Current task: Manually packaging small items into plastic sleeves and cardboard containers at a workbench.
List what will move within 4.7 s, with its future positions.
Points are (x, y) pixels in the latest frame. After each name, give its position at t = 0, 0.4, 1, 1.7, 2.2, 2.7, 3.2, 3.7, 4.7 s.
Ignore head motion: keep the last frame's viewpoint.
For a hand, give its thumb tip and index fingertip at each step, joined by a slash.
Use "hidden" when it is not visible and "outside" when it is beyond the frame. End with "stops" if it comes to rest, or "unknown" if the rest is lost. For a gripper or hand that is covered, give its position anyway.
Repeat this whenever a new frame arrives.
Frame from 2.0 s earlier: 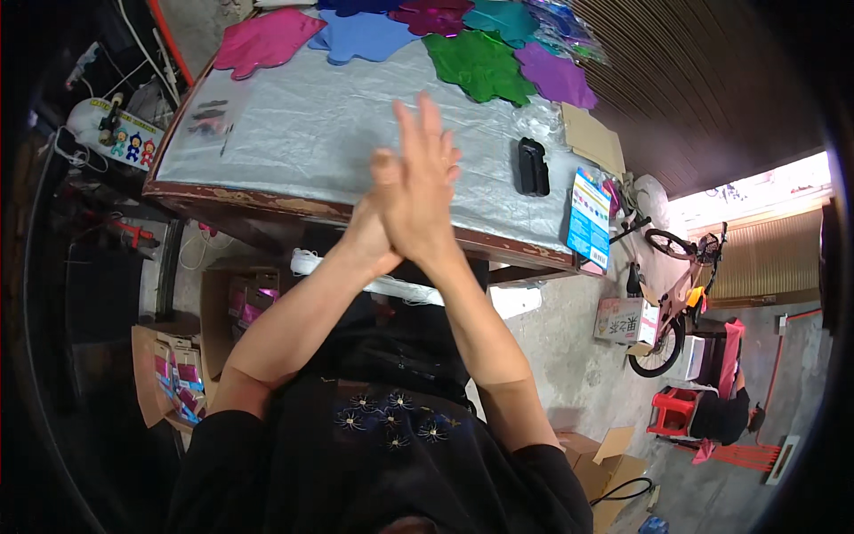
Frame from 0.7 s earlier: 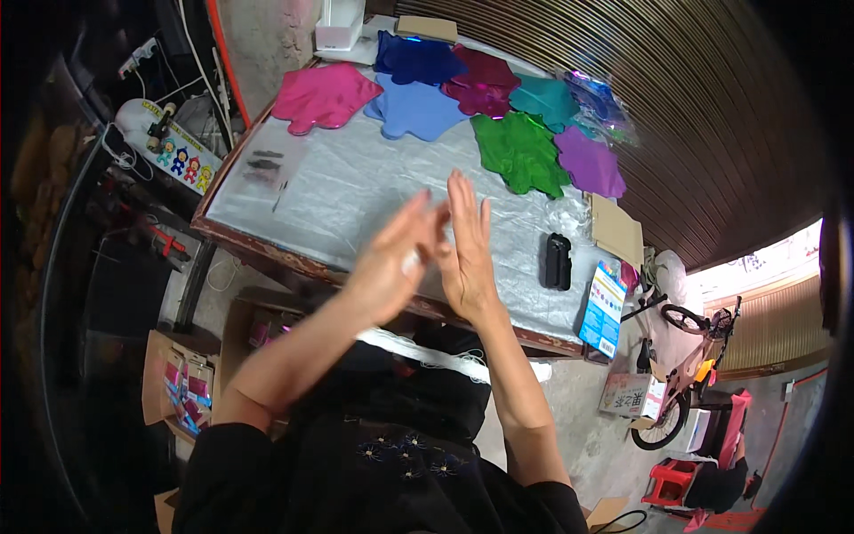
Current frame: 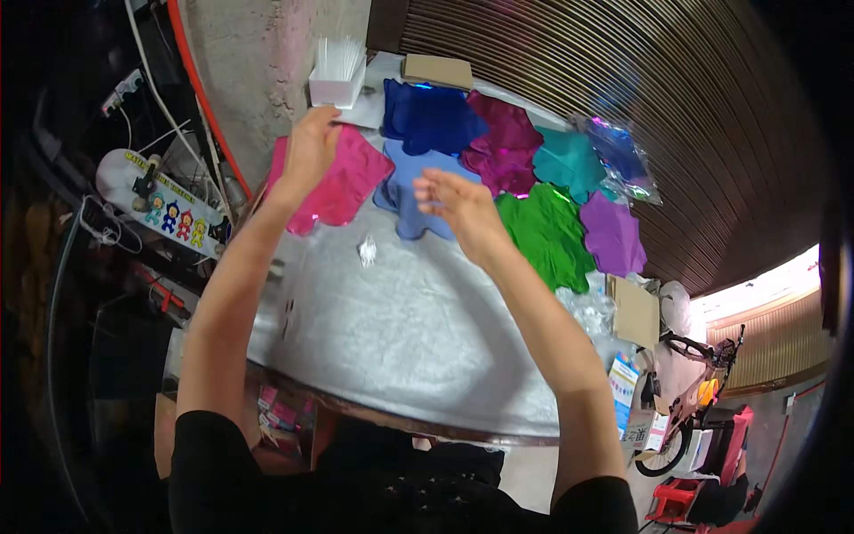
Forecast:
stack of clear plastic sleeves: hidden hidden hidden (366, 105) (366, 104) (396, 86) (475, 150) (467, 284) (505, 342)
left hand: (337, 128)/(338, 112) (334, 96)/(341, 79) (334, 93)/(332, 84) (354, 68)/(352, 61) (326, 84)/(326, 71) (319, 83)/(319, 76) (324, 86)/(326, 78) (432, 287)/(447, 276) (467, 349)/(470, 326)
right hand: (436, 182)/(424, 174) (390, 105)/(386, 107) (386, 96)/(384, 101) (369, 104)/(375, 105) (364, 102)/(368, 102) (406, 88)/(404, 84) (502, 176)/(494, 162) (497, 330)/(492, 307) (528, 351)/(533, 337)

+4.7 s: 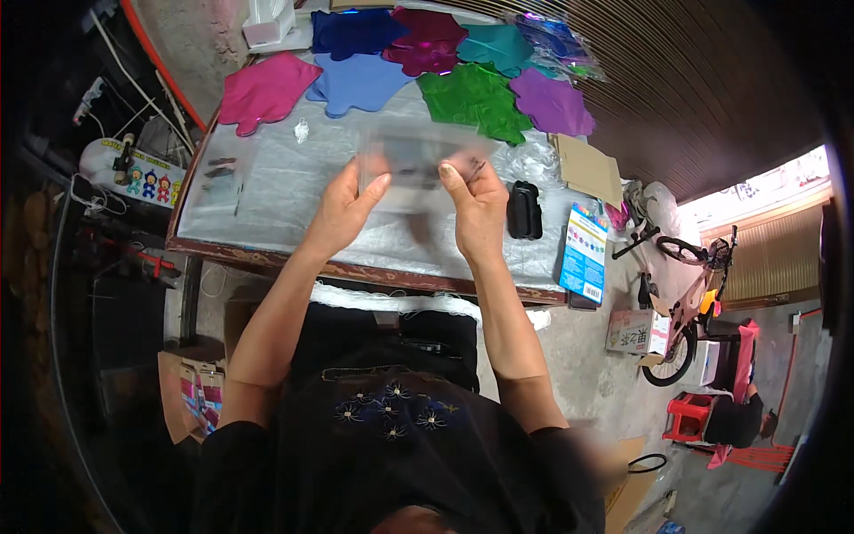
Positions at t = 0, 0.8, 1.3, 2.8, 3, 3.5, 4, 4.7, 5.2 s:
stack of clear plastic sleeves: (420, 167) (361, 165) (330, 181) (273, 196) (276, 203) (270, 193) (234, 180) (227, 178) (223, 181)
left hand: (383, 177)/(388, 162) (353, 168)/(369, 166) (348, 174)/(369, 177) (229, 189)/(241, 182) (241, 192)/(265, 184) (250, 189)/(259, 180) (208, 152)/(211, 133) (217, 148)/(227, 129) (211, 152)/(216, 126)
right hand: (444, 171)/(447, 159) (392, 224)/(394, 213) (344, 261)/(353, 249) (331, 168)/(329, 163) (332, 183)/(316, 183) (320, 187)/(318, 183) (266, 171)/(272, 172) (249, 176)/(256, 185) (262, 173)/(268, 184)

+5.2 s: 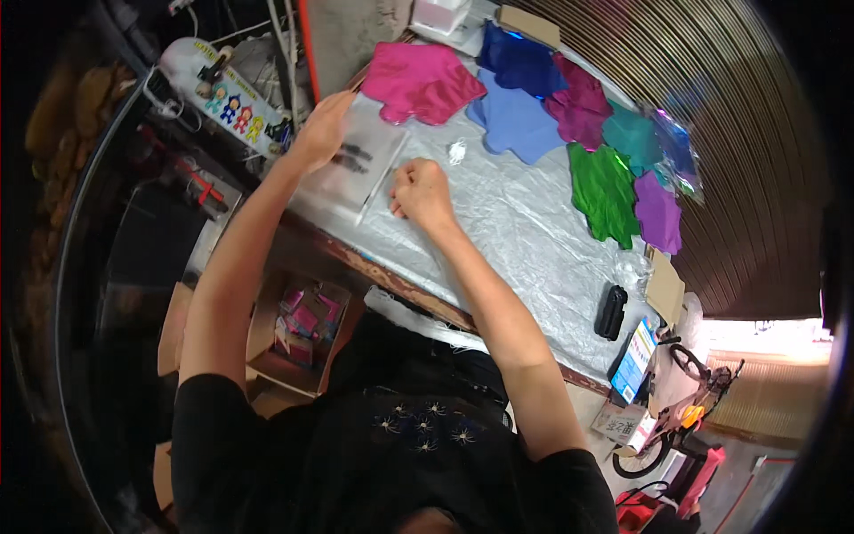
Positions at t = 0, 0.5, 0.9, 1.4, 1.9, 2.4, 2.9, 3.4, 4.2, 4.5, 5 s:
white box of straws: (439, 13) (439, 13) (439, 13) (439, 13) (439, 13) outside outside outside (464, 23) stops
stack of clear plastic sleeves: hidden hidden hidden hidden hidden (461, 32) (465, 33) (519, 60) (560, 257) (560, 282) (554, 279)
left hand: (337, 117)/(355, 91) (349, 107)/(361, 88) (456, 47)/(455, 39) (459, 48)/(450, 44) (448, 39)/(442, 43) (456, 32)/(450, 25) (451, 18)/(449, 5) (458, 17)/(453, 7) (543, 251)/(552, 232) (543, 272)/(549, 259) (530, 249)/(537, 252)
right hand: (397, 172)/(397, 185) (399, 171)/(398, 179) (479, 99)/(470, 93) (484, 59)/(476, 50) (468, 36)/(463, 41) (462, 36)/(461, 41) (475, 27)/(472, 33) (542, 71)/(539, 70) (590, 274)/(583, 267) (590, 304)/(587, 294) (582, 297)/(583, 298)

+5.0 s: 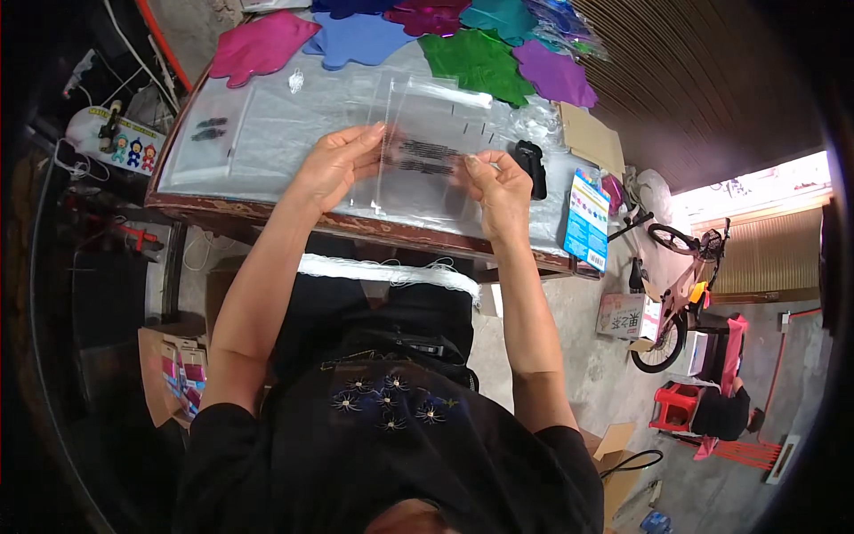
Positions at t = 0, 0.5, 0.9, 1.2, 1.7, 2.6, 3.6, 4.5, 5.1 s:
stack of clear plastic sleeves: (424, 151) (405, 142) (425, 115) (412, 132) (385, 160) (397, 122) (406, 138) (208, 132) (212, 135)
left hand: (375, 128)/(394, 132) (375, 125)/(394, 130) (398, 114)/(394, 105) (386, 135)/(379, 117) (347, 136)/(365, 144) (356, 142)/(360, 139) (372, 147)/(360, 119) (185, 136)/(189, 134) (186, 139)/(183, 130)
right hand: (470, 160)/(472, 161) (445, 145)/(451, 143) (453, 124)/(451, 126) (447, 139)/(444, 142) (440, 150)/(436, 132) (434, 150)/(431, 139) (444, 151)/(434, 158) (418, 177)/(411, 173) (421, 185)/(413, 183)

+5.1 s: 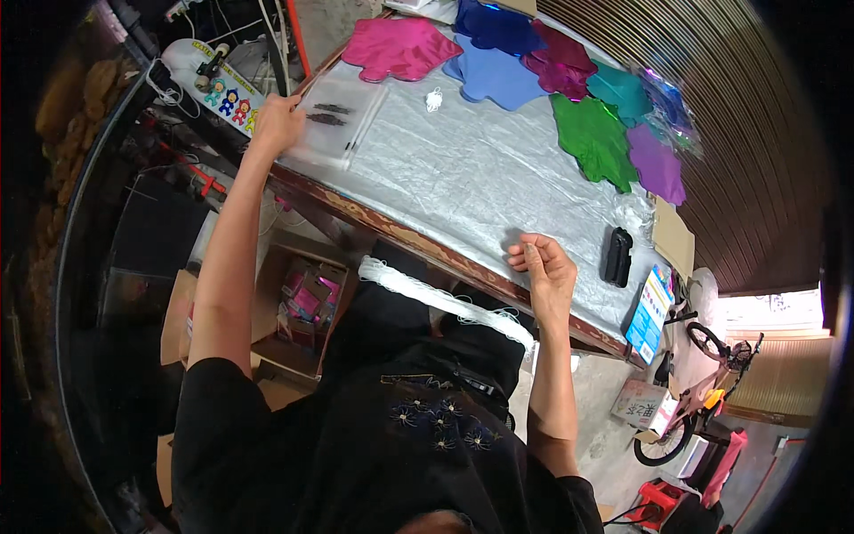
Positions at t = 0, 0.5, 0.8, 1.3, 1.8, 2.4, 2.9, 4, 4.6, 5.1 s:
long skein of white string: (447, 300) (447, 300) (447, 300) (451, 326) (441, 330) (440, 328) (462, 325) stops
length of white string: hidden hidden hidden hidden hidden hidden (500, 331) (719, 341) (711, 262) (782, 300)
left hand: (300, 111)/(298, 101) (370, 122)/(320, 80) (360, 132)/(321, 100) (384, 282)/(389, 279) (455, 323)/(447, 321) (456, 323)/(449, 316) (479, 315)/(477, 312) (552, 326)/(537, 340) (738, 123)/(748, 208) (602, 358)/(586, 368)
right hand: (529, 245)/(521, 239) (528, 247)/(521, 241) (554, 270)/(547, 262) (526, 383)/(532, 375) (523, 371)/(526, 366) (522, 365)/(524, 361) (540, 379)/(547, 372) unknown

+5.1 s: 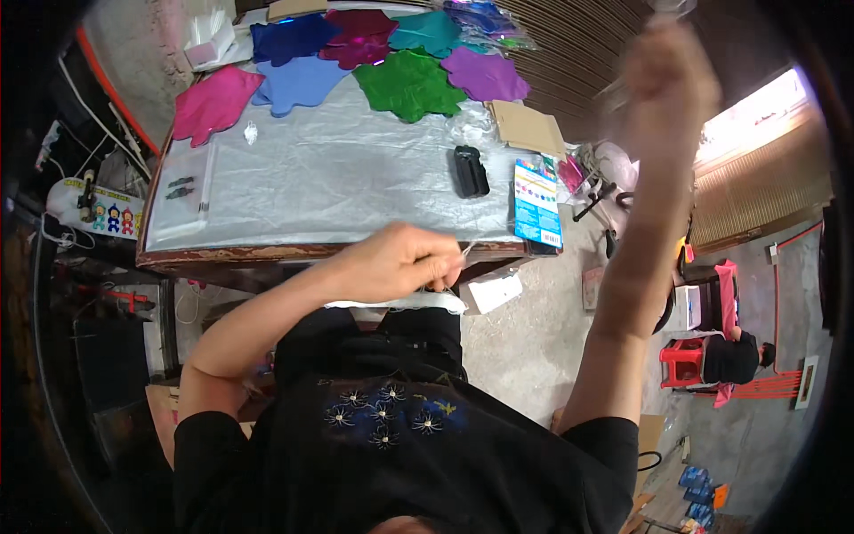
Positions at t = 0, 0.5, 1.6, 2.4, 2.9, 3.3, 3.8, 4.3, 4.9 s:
length of white string: (614, 100) (590, 41) (376, 174) (355, 196) (372, 206) (382, 219) (378, 195) (367, 211) (350, 222)
left hand: (452, 262)/(449, 279) (437, 203)/(484, 211) (283, 203)/(280, 181) (335, 183)/(330, 163) (369, 208)/(370, 201) (366, 211)/(373, 211) (340, 191)/(371, 190) (353, 179)/(374, 165) (337, 173)/(382, 174)
right hand: (634, 37)/(619, 34) (663, 67)/(641, 60) (409, 177)/(420, 169) (367, 194)/(369, 187) (382, 205)/(383, 197) (381, 224)/(384, 218) (387, 193)/(383, 192) (370, 212)/(372, 208) (364, 222)/(352, 210)

